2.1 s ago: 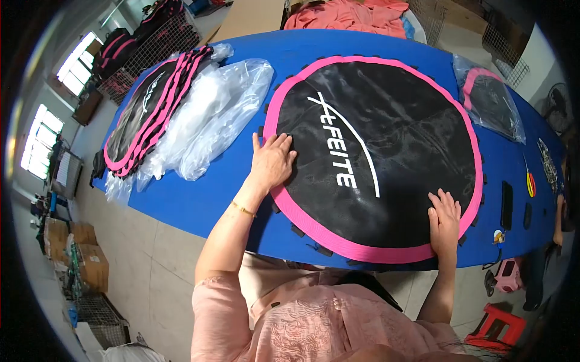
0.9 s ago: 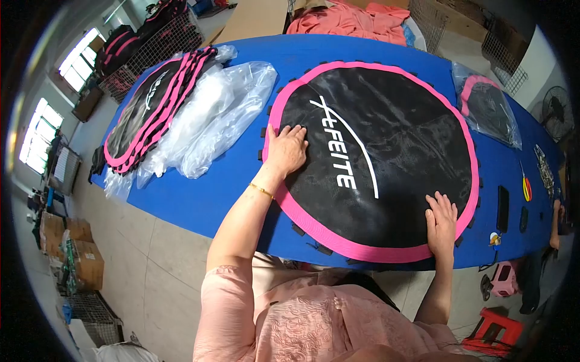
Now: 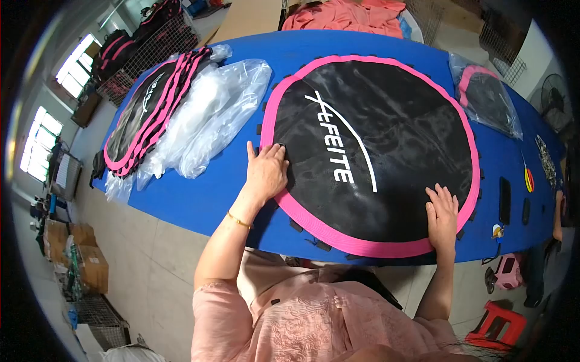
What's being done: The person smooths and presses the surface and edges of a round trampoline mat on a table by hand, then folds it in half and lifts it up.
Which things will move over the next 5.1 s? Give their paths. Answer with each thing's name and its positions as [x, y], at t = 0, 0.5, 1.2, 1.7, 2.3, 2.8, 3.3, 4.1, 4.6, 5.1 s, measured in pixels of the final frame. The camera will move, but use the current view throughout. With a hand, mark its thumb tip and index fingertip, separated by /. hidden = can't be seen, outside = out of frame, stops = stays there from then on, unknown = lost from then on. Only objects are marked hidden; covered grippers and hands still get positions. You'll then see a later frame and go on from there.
left hand: [284, 162]/[282, 146] [286, 150]/[283, 135] [333, 206]/[336, 186] [316, 209]/[301, 189] [318, 229]/[304, 206] stops

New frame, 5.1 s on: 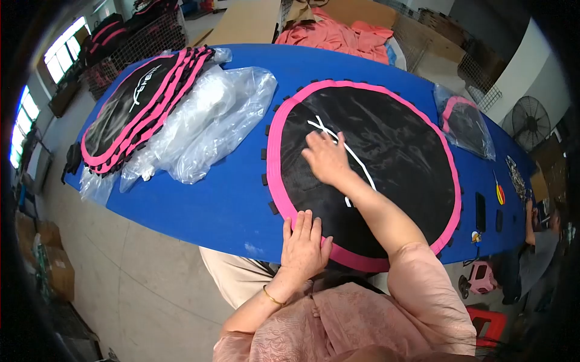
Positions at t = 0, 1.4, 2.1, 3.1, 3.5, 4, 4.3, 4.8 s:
right hand: [307, 154]/[310, 142] [293, 198]/[288, 180] [291, 164]/[291, 146] [303, 155]/[306, 142] [295, 165]/[294, 149] [291, 195]/[286, 179] [287, 174]/[284, 158] [309, 157]/[309, 142]

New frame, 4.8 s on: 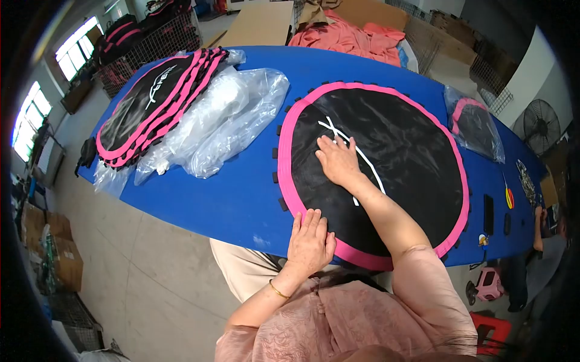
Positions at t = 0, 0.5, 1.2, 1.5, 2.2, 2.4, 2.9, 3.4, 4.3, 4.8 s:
right hand: [318, 155]/[319, 141] [298, 160]/[297, 145] [314, 169]/[313, 153] [318, 148]/[321, 134] [362, 141]/[366, 131] [398, 151]/[403, 141] [399, 161]/[404, 150] [399, 178]/[402, 165] [330, 200]/[326, 182] [298, 181]/[295, 165]

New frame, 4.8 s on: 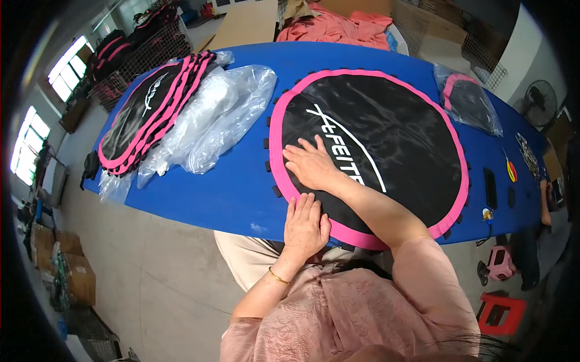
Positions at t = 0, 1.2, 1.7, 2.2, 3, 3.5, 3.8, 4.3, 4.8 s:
right hand: [291, 167]/[286, 153] [292, 172]/[290, 158] [399, 145]/[402, 135] [365, 128]/[371, 119] [347, 186]/[347, 170] [309, 146]/[310, 132] [293, 123]/[292, 110] [329, 120]/[329, 113] [382, 140]/[385, 132]

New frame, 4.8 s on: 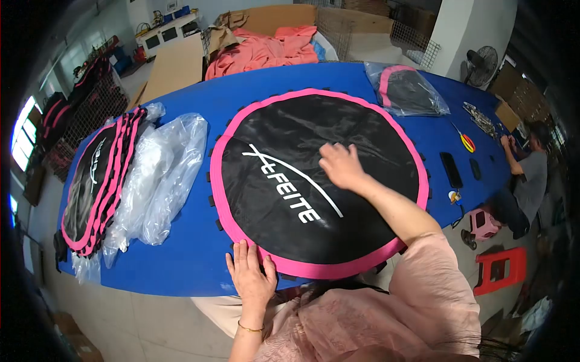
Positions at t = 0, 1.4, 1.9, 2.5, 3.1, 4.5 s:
right hand: [325, 163]/[327, 153] [341, 153]/[347, 140] [359, 168]/[363, 157] [372, 155]/[382, 146] [339, 150]/[343, 141] [317, 237]/[309, 216]

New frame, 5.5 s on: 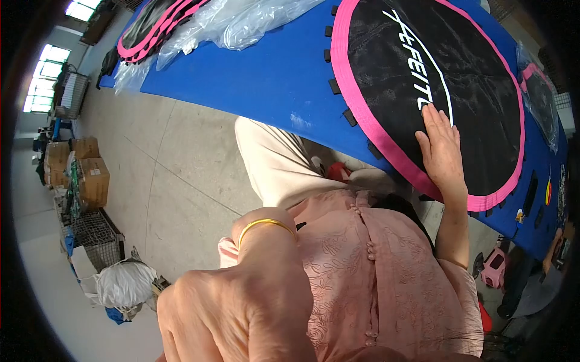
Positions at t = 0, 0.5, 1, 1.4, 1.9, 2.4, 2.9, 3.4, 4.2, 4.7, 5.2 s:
round black trampoline mat with pink rim: [440, 85] [440, 85] [440, 85] [440, 85] [440, 85] [441, 85] [440, 81] [446, 17] [461, 11] hidden [500, 19]
left hand: outside/[232, 347] outside/[235, 352] outside/[234, 360] outside/[218, 350] [360, 112]/[356, 102] [389, 174]/[413, 152] [404, 165]/[427, 151] unknown
right hand: [423, 132]/[428, 107] [423, 131]/[428, 107] [422, 131]/[427, 107] [422, 131]/[427, 107] [446, 156]/[452, 135] [476, 185]/[483, 175] [517, 200]/[514, 190] [523, 193]/[518, 185] [562, 149]/[559, 140] unknown

